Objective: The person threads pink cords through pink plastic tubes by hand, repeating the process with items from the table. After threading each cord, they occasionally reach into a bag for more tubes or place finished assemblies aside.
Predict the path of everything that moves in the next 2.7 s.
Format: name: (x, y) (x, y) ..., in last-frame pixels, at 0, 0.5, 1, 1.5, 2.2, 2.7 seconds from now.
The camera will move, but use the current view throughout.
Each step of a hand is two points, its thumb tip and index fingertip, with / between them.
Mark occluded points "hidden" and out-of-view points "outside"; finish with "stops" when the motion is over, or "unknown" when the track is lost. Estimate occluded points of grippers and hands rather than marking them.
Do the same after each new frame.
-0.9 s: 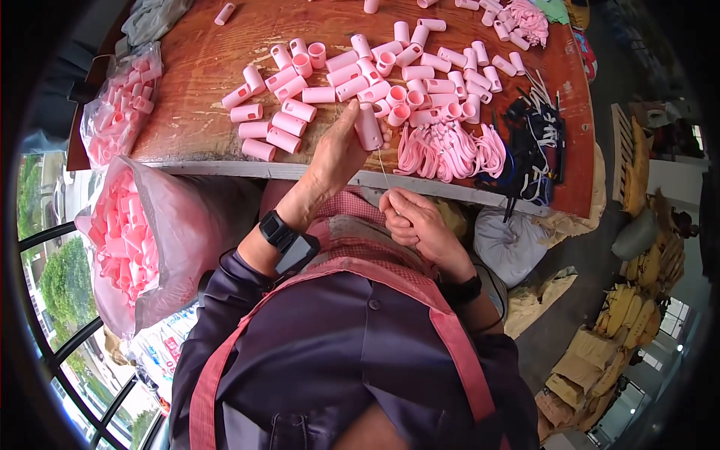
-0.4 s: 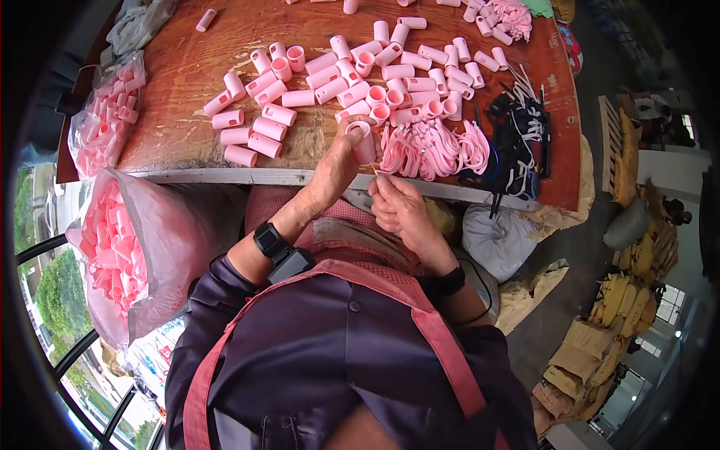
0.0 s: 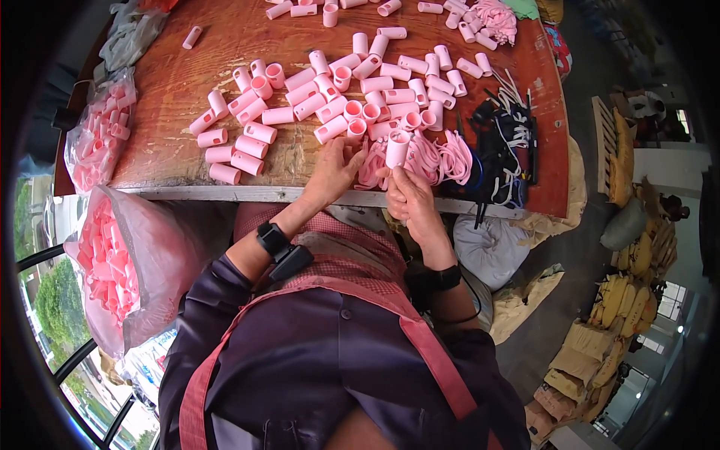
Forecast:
pink plastic tube: (397, 150) (349, 142) (333, 123) (365, 120) (323, 170) (304, 178)
pink cord loop: hidden hidden hidden (321, 151) (292, 127) (288, 107)
left hand: (365, 151)/(363, 143) (330, 152)/(327, 141) (310, 142)/(312, 130) (306, 166)/(306, 170) (286, 140)/(309, 143) (285, 124)/(308, 128)
right hand: (394, 168)/(386, 182) (353, 156)/(344, 168) (336, 145)/(338, 141) (342, 137)/(346, 147) (342, 183)/(343, 184) (317, 201)/(321, 225)

